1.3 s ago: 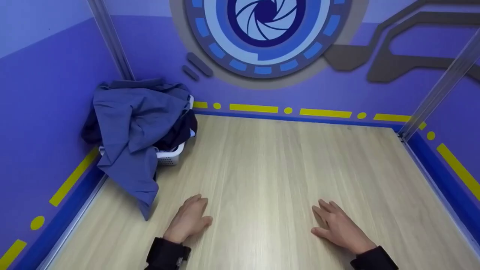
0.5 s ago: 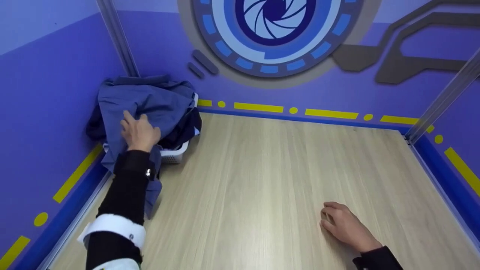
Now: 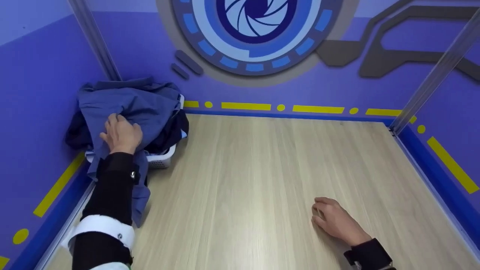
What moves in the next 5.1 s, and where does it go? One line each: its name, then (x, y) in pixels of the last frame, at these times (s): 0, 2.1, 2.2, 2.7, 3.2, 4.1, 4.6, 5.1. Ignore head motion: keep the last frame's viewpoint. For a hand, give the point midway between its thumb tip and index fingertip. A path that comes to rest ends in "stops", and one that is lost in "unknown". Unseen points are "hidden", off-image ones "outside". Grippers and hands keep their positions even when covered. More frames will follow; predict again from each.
blue collared shirt: (126, 119) (248, 202) (248, 202) (251, 204) (255, 196) (275, 192) (272, 191) (269, 201)
left hand: (130, 122) (276, 261) (278, 260) (260, 200) (245, 186) (268, 128) (263, 128) (222, 156)
right hand: (315, 215) (289, 230) (290, 238) (291, 224) (302, 170) (324, 138) (325, 143) (331, 158)

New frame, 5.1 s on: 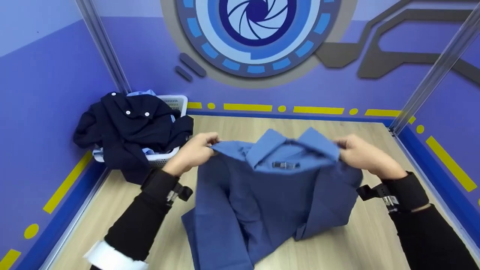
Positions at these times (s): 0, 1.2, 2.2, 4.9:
blue collared shirt: (269, 199) (258, 191) hidden (257, 181)
right hand: (329, 158) (311, 193) unknown

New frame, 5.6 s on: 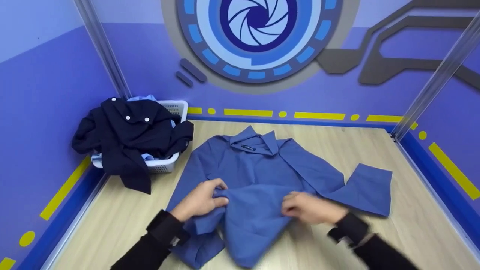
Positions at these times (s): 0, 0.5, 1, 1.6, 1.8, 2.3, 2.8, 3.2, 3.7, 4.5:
blue collared shirt: (259, 195) (271, 211) (269, 213) (262, 199) (264, 205) (263, 209) (264, 201) (263, 193) (265, 198) (264, 197)
left hand: (233, 204) (241, 226) (234, 209) (238, 140) (232, 158) (237, 165) (246, 152) (251, 143) (255, 152) (223, 159)
right hand: (290, 219) (311, 221) (306, 201) (292, 144) (297, 167) (281, 175) (281, 159) (286, 153) (290, 167) (316, 173)

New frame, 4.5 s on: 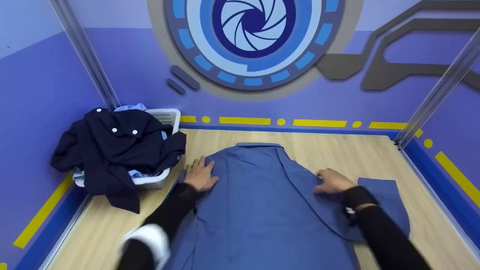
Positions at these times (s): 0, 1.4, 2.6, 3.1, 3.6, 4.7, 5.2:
blue collared shirt: (263, 214) (261, 223) (266, 227) (268, 229) (269, 227) (270, 231) (272, 231)
left hand: (218, 173) outside (163, 223) (229, 219) unknown
right hand: (317, 187) (327, 249) outside outside outside (273, 241) (296, 194)

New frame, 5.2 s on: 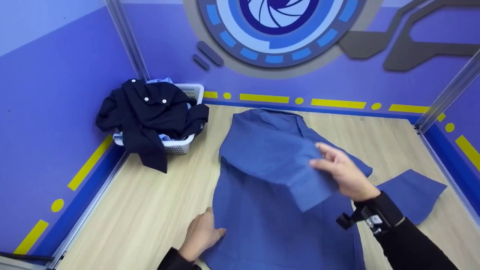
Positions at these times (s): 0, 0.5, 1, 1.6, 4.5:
blue collared shirt: (283, 191) (294, 188) (299, 188) (296, 186) (293, 192)
left hand: (222, 220) (262, 247) (259, 244) (265, 176) (256, 160)
right hand: (308, 158) (350, 130) (385, 128) (371, 163) unknown

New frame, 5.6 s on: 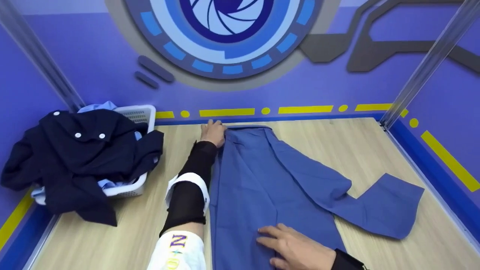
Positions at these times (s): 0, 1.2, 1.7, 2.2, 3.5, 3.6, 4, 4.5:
blue collared shirt: (270, 199) (269, 197) (272, 207) hidden (274, 224) (276, 226) (277, 225) (269, 229)
left hand: (227, 135) (236, 144) (251, 211) unknown
right hand: (262, 256) (256, 250) (366, 203) unknown

